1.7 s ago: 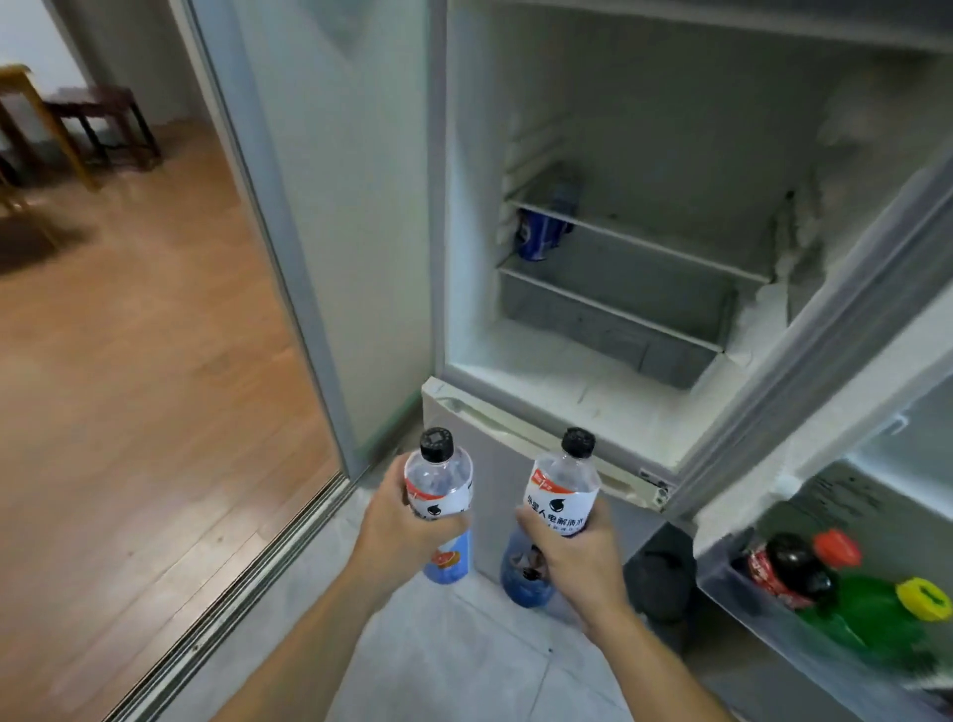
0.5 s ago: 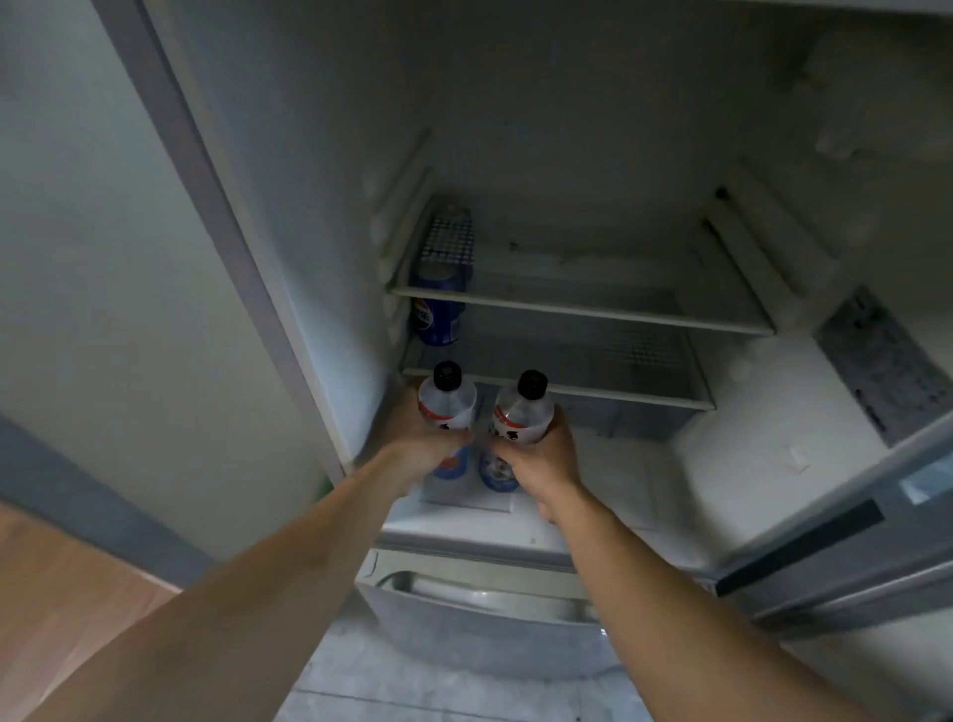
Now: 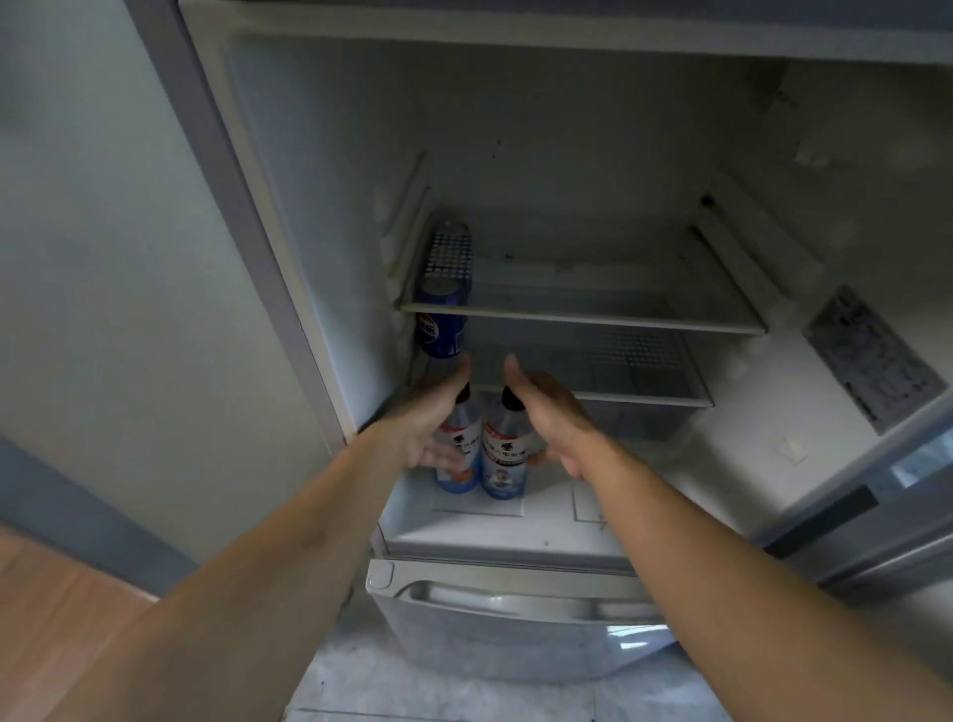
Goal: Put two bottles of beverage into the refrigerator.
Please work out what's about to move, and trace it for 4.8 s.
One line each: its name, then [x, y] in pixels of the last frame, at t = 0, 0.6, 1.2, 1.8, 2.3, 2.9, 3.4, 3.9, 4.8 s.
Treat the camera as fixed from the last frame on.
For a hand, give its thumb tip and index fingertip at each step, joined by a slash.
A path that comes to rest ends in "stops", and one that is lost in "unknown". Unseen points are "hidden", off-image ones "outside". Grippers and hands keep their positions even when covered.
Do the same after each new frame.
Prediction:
black-capped drink bottle with orange fruit on its label: [459, 442] [451, 495] [444, 543] [479, 381] [484, 344] [487, 307] [489, 312] [489, 312] hidden
black-capped drink bottle with blue and white label: [506, 442] [520, 495] [528, 547] [551, 380] [531, 344] [531, 309] [532, 311] [532, 311] hidden
left hand: [481, 358]/[450, 383] [468, 504]/[457, 471] [441, 566]/[448, 575] [491, 394]/[478, 400] [484, 402]/[491, 377] [483, 350]/[496, 306] [500, 425]/[494, 359] [542, 555]/[547, 523] outside
right hand: [503, 358]/[506, 378] [518, 501]/[531, 484] [525, 569]/[528, 591] [536, 397]/[557, 400] [524, 399]/[546, 370] [531, 341]/[550, 336] [535, 402]/[551, 369] [627, 558]/[625, 563] outside

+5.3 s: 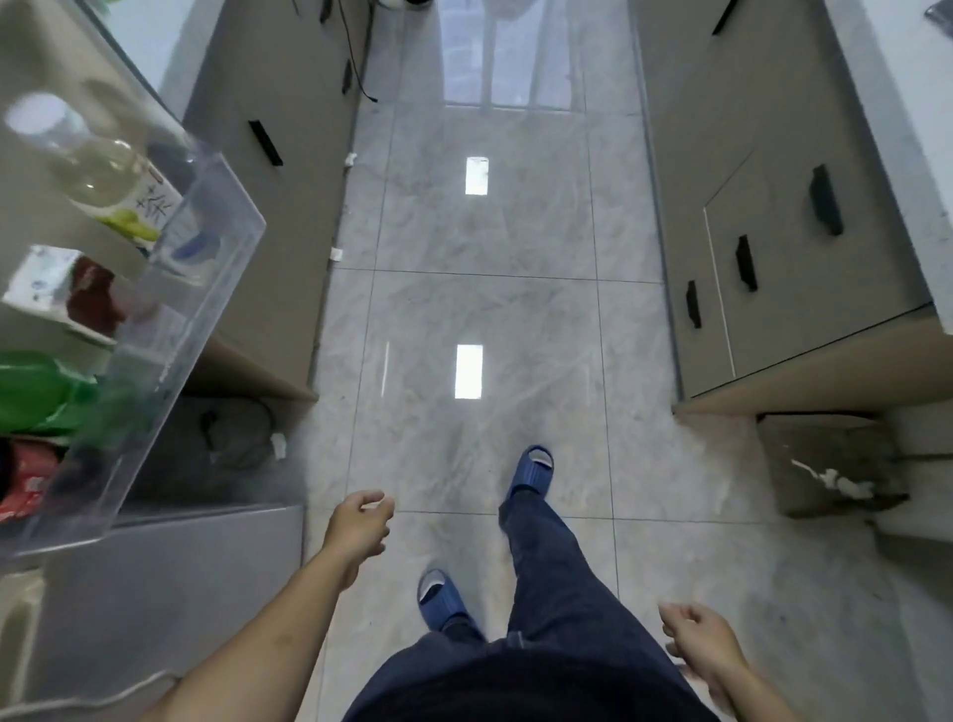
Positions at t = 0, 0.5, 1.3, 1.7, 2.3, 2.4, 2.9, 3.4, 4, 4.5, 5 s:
yellow lemon tea bottle: hidden outside outside outside outside outside outside outside [41, 16] [129, 56] [355, 137]
clear Pepsi bottle with blue cap: hidden outside outside outside outside outside outside outside outside outside [277, 37]
left hand: [389, 501]/[384, 497] [398, 388]/[395, 396] [358, 189]/[345, 202] [347, 169]/[346, 186] [163, 43]/[144, 42] outside outside outside outside outside [325, 1]/[314, 72]
right hand: [661, 615]/[669, 632] [636, 319]/[643, 325] [545, 134]/[553, 137] [447, 64]/[457, 63] outside outside outside outside outside outside outside

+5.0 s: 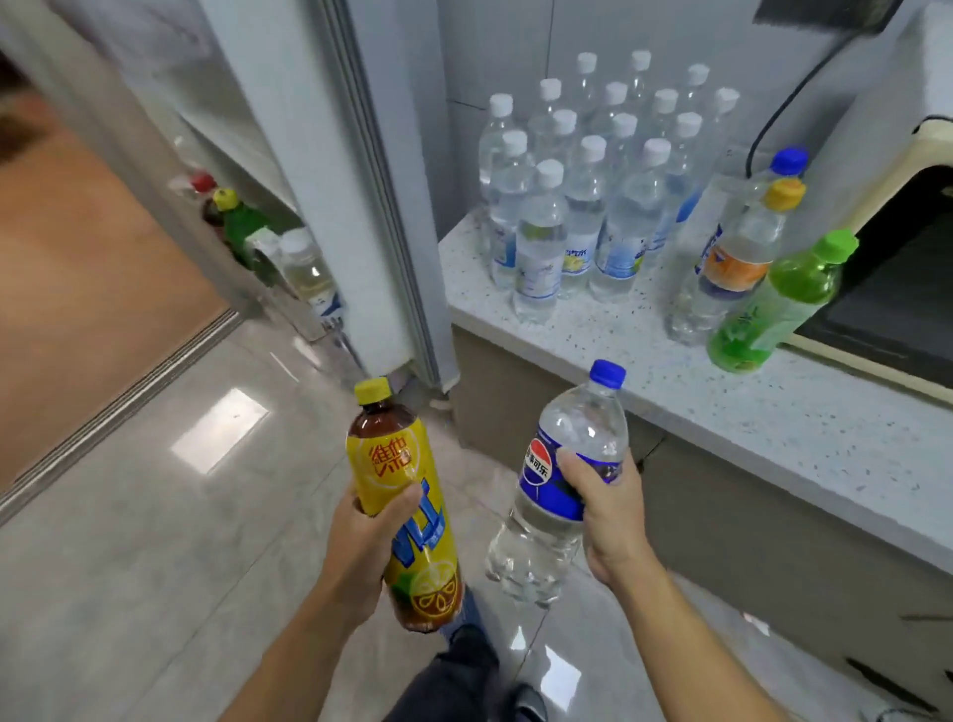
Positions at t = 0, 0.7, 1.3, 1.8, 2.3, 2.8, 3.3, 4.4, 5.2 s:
yellow lemon tea bottle: [405, 506] [55, 618] outside outside [60, 184] [130, 103] [205, 97] [150, 82] [153, 74]
clear Pepsi bottle with blue cap: [563, 479] [177, 550] outside [35, 258] [96, 173] [147, 108] [212, 87] [205, 117] [168, 94]
left hand: [424, 500]/[415, 471] [39, 606]/[32, 577] outside outside [49, 173]/[73, 172] [123, 101]/[145, 95] [204, 105]/[213, 95] [151, 91]/[160, 74] [145, 90]/[170, 114]
right hand: [554, 460]/[573, 421] [106, 553]/[151, 495] outside outside/[35, 221] [75, 163]/[119, 147] [128, 96]/[171, 87] [200, 78]/[237, 70] [212, 137]/[232, 130] [157, 108]/[203, 143]

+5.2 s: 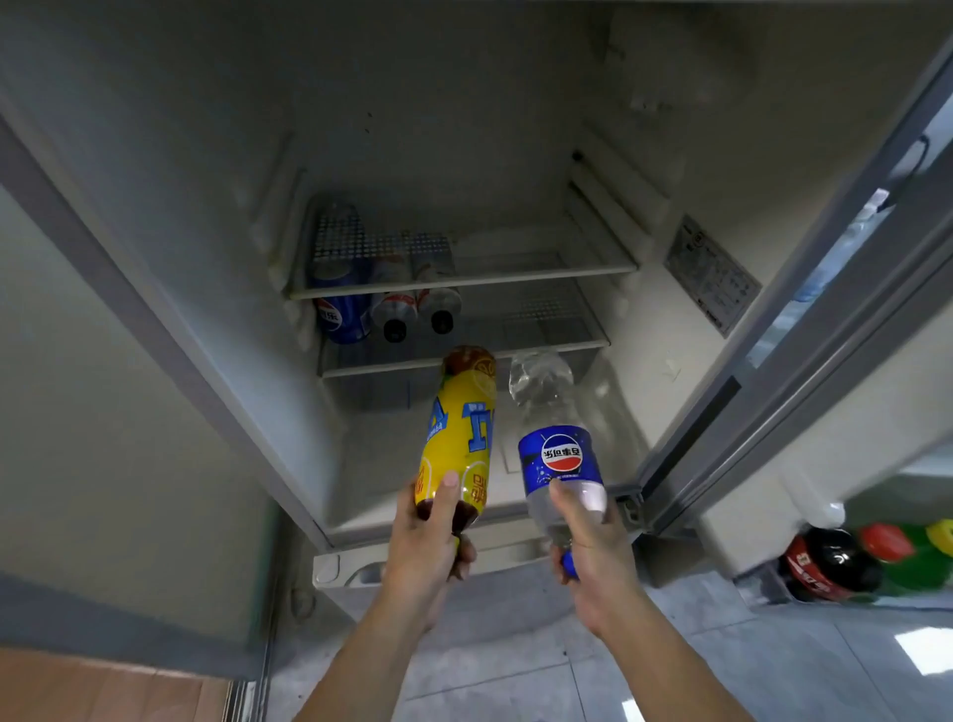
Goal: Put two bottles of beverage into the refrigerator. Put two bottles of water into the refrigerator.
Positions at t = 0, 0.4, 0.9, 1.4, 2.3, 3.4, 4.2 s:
yellow lemon tea bottle: [459, 439] [499, 338] [498, 292] [485, 269] [493, 303] hidden hidden
clear Pepsi bottle with blue cap: [557, 454] [569, 348] [554, 301] [538, 278] [547, 304] hidden hidden
left hand: [453, 473]/[451, 480] [516, 360]/[490, 364] [511, 348]/[506, 318] [509, 354]/[505, 305] [517, 576]/[519, 551] outside outside
right hand: [549, 488]/[562, 488] [544, 380]/[580, 368] [549, 358]/[578, 313] [541, 339]/[560, 284] [628, 580]/[633, 581] outside outside

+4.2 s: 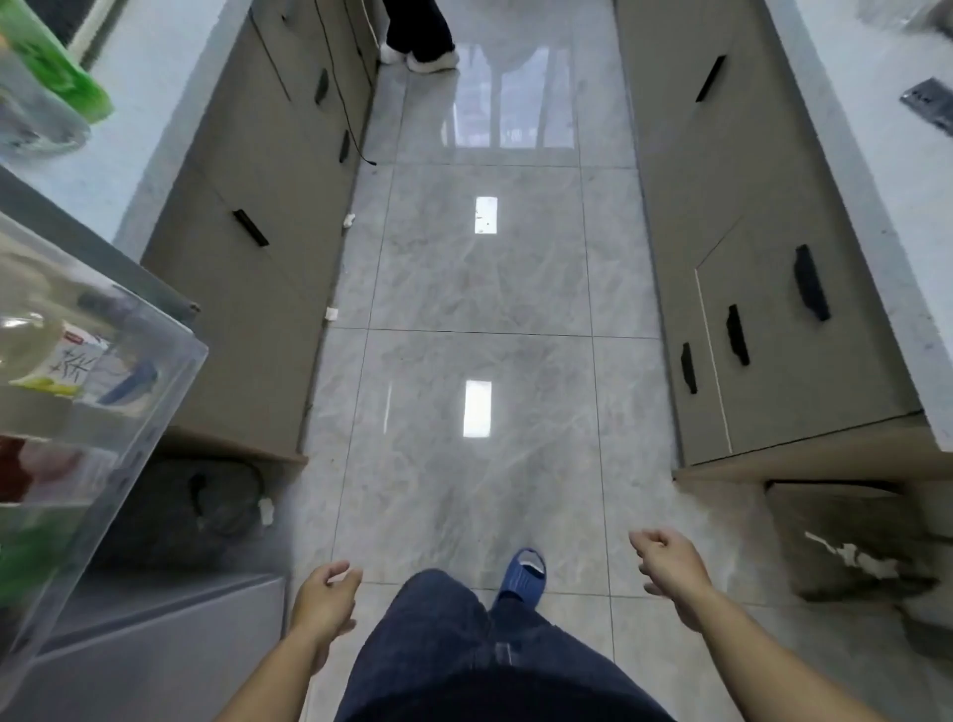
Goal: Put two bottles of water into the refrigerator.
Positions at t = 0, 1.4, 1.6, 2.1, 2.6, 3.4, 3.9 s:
white-capped water bottle with pale label: hidden outside outside outside outside outside [63, 182]
white-capped water bottle with blue and yellow label: hidden outside outside outside outside outside [55, 89]
left hand: [356, 571]/[350, 567] [325, 310]/[325, 323] [338, 307]/[343, 320] [301, 304]/[303, 312] [118, 209]/[90, 233] outside [60, 156]/[51, 190]
right hand: [632, 534]/[634, 542] [448, 186]/[458, 191] [410, 172]/[420, 176] [333, 173]/[344, 174] [111, 138]/[104, 140] outside [58, 93]/[32, 81]

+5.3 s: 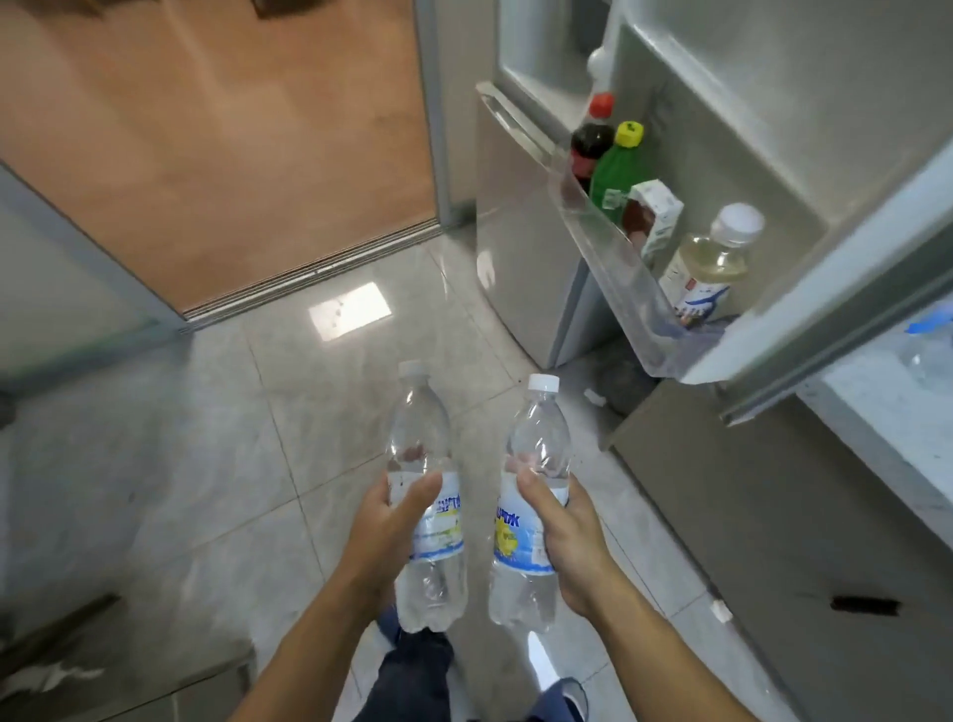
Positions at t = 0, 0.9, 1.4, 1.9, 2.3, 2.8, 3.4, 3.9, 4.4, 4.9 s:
white-capped water bottle with pale label: [424, 499] [270, 225] [340, 103] outside outside outside outside outside outside outside
white-capped water bottle with blue and yellow label: [532, 503] [327, 217] [399, 106] [456, 2] outside outside outside outside outside outside
left hand: [448, 480]/[439, 473] [284, 216]/[282, 218] [355, 102]/[356, 105] outside outside outside outside outside outside outside
right hand: [514, 475]/[509, 460] [316, 197]/[321, 209] [393, 84]/[407, 113] outside/[472, 9] outside outside outside outside outside outside

